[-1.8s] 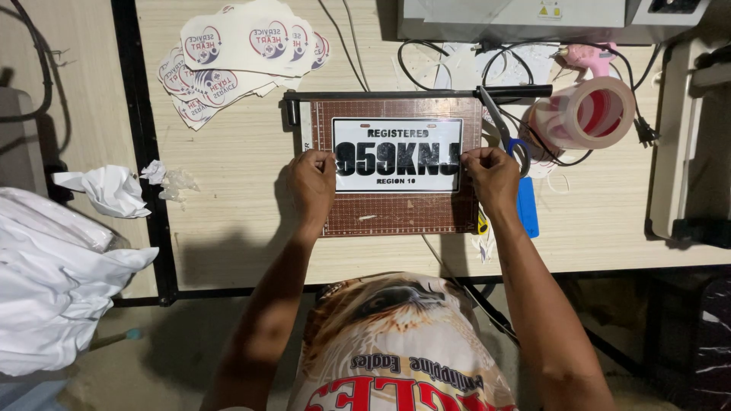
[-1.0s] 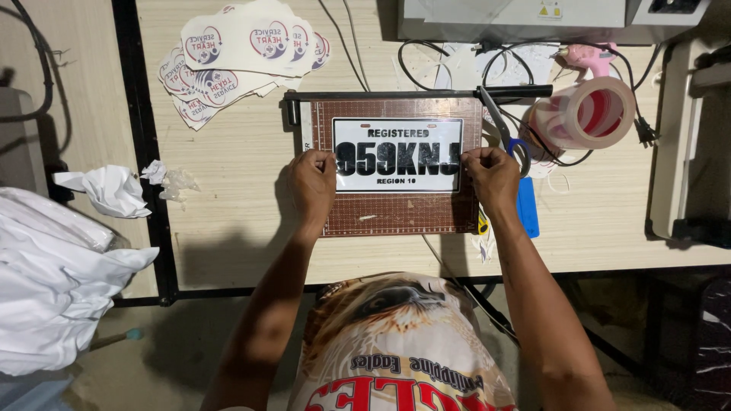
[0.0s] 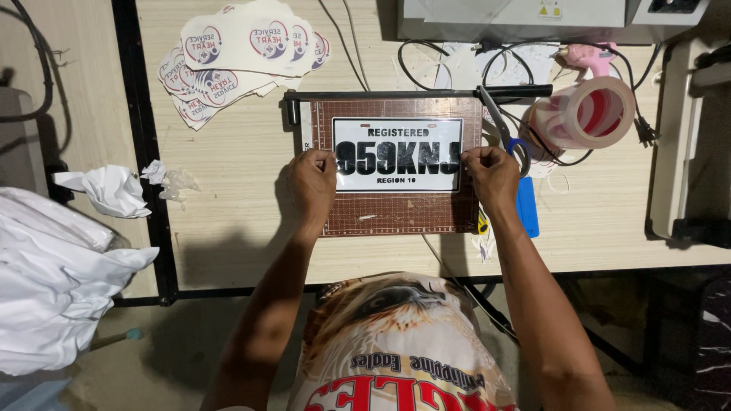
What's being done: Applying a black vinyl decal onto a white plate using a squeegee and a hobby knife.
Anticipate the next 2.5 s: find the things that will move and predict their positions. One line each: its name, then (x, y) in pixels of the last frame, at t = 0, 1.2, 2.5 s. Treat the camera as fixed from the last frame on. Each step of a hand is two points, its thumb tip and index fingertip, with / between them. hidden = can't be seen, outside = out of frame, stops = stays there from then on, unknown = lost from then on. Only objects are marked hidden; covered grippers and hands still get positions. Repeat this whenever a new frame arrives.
right hand: (464, 155)/(467, 159) (465, 156)/(468, 159) (456, 157)/(476, 146)

